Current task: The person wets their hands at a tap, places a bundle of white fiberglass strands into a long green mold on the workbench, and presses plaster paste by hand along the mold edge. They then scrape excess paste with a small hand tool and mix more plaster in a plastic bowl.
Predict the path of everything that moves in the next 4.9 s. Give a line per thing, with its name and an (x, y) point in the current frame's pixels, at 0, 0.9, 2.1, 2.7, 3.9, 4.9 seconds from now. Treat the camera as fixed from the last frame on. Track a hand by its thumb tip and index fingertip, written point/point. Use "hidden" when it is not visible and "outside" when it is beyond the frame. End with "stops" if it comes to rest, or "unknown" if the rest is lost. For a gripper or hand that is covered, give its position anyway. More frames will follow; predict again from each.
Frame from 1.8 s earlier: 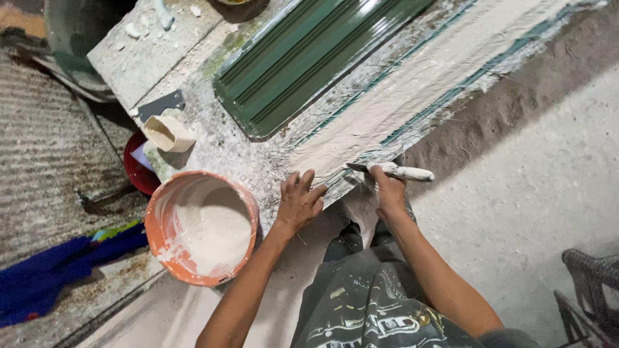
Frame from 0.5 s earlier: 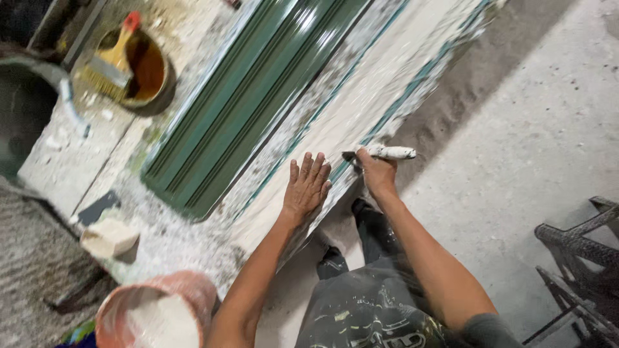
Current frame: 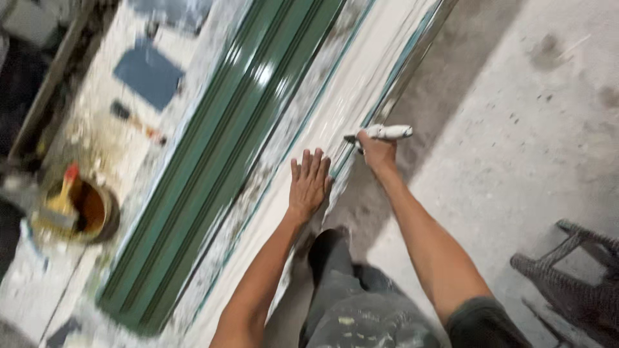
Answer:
knife with plaster-coated white handle: (379, 133) outside outside outside outside outside
left hand: (331, 177)/(327, 157) outside outside outside outside outside
right hand: (359, 132)/(362, 137) outside outside outside outside outside

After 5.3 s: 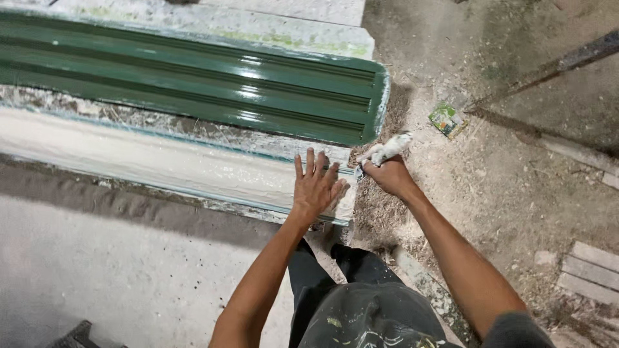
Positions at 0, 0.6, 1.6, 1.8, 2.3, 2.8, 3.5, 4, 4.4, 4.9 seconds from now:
knife with plaster-coated white handle: (385, 153) (317, 151) (45, 93) outside outside outside outside outside outside outside
left hand: (344, 180)/(337, 161) (343, 206)/(336, 192) (220, 151)/(213, 153) (177, 141)/(174, 146) (78, 125)/(84, 132) outside outside outside outside outside
right hand: (366, 165)/(363, 162) (330, 167)/(343, 166) (171, 117)/(181, 109) (133, 109)/(143, 104) (27, 93)/(41, 91) outside outside outside outside outside

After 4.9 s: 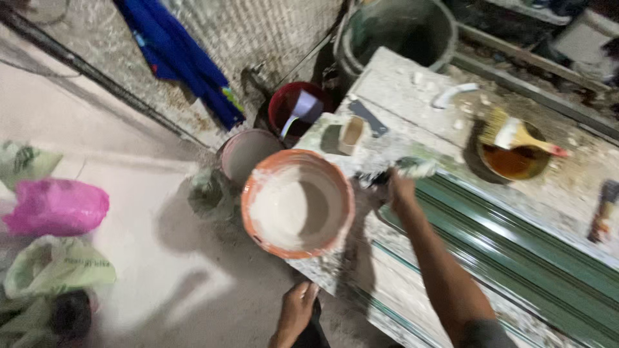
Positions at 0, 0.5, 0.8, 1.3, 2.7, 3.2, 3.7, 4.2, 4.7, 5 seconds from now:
knife with plaster-coated white handle: (397, 173) (381, 155) stops
small wire loop: hidden hidden hidden hidden hidden (250, 58) (343, 252) (365, 259) (335, 301) (339, 283)
left hand: (313, 281)/(309, 289) (204, 220)/(204, 225) (160, 177)/(154, 166) (172, 177)/(173, 161) (219, 132)/(226, 116) (220, 95)/(226, 86) (333, 259)/(328, 255) (364, 257)/(364, 254) (333, 296)/(333, 289) (335, 286)/(335, 279)
right hand: (387, 160)/(382, 170) (394, 163)/(392, 179) (390, 161)/(391, 168) (253, 60)/(264, 67) outside (256, 76)/(256, 75) (356, 262)/(356, 254) (363, 263)/(369, 260) (331, 296)/(338, 279) (341, 285)/(344, 270)

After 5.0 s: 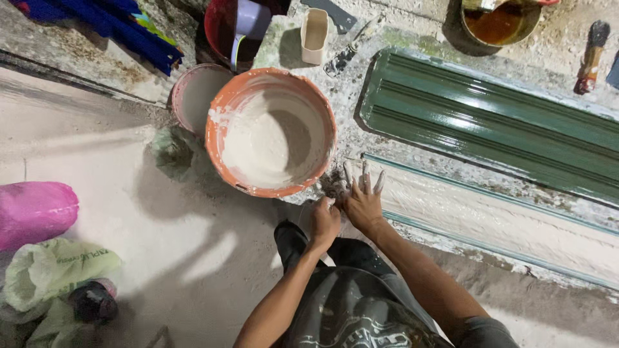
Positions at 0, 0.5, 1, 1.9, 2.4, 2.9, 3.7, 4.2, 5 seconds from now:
left hand: (334, 204)/(333, 198) (343, 155)/(343, 151) (339, 173)/(333, 152) (338, 171)/(337, 168) (362, 184)/(346, 182) (358, 175)/(345, 177) (356, 193)/(346, 175) (349, 194)/(347, 171) (330, 230)/(313, 211)
right hand: (340, 202)/(339, 187) (344, 158)/(353, 152) (338, 173)/(346, 157) (342, 179)/(358, 167) (377, 197)/(385, 194) (355, 209)/(357, 190) (373, 217)/(374, 192) (386, 221)/(403, 196) (358, 194)/(364, 167)

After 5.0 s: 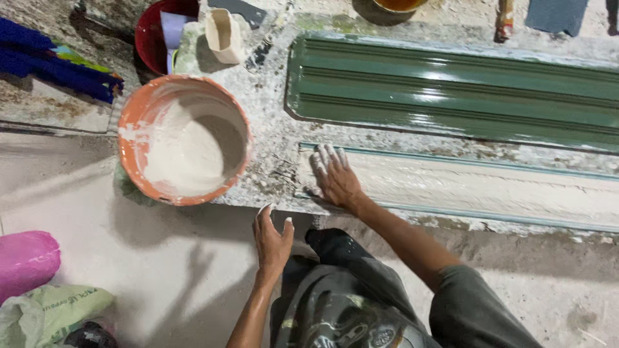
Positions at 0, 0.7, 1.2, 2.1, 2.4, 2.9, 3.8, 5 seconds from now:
narrow gray profile scraper: (242, 10) (242, 10) (242, 10) outside (282, 129) (276, 151) (335, 159) outside
left hand: (289, 222)/(269, 206) (340, 248)/(316, 234) (315, 208)/(295, 196) (311, 155)/(301, 151) (305, 165)/(299, 162) (293, 188)/(286, 181) (339, 184)/(336, 184) (557, 197)/(550, 190)
right hand: (312, 181)/(314, 153) (401, 173)/(406, 147) (309, 130)/(313, 126) (286, 22)/(295, 31) (325, 166)/(317, 161) (300, 136)/(299, 128) (352, 137)/(355, 132) (575, 149)/(573, 143)

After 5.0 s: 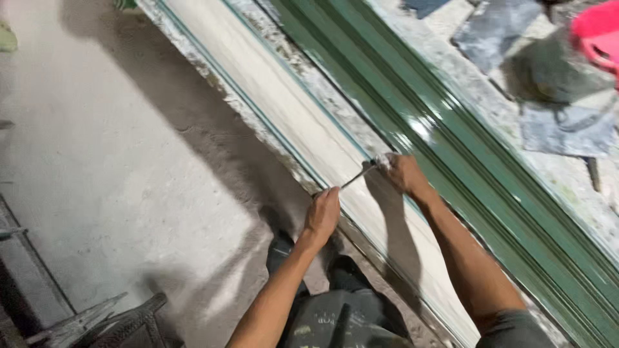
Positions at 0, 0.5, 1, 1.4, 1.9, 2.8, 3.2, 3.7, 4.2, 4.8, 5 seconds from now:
narrow gray profile scraper: (356, 177) (453, 279) outside outside outside outside outside outside (193, 261) (51, 66) outside
left hand: (339, 191)/(340, 184) (418, 276)/(416, 266) outside outside outside outside outside outside (207, 268)/(220, 268) (94, 94)/(112, 104) (59, 18)/(76, 25)
right hand: (379, 162)/(384, 160) (457, 243)/(461, 239) (538, 329)/(538, 324) outside outside outside outside (365, 322)/(360, 326) (260, 215)/(272, 188) (177, 81)/(201, 82) (158, 63)/(176, 51)

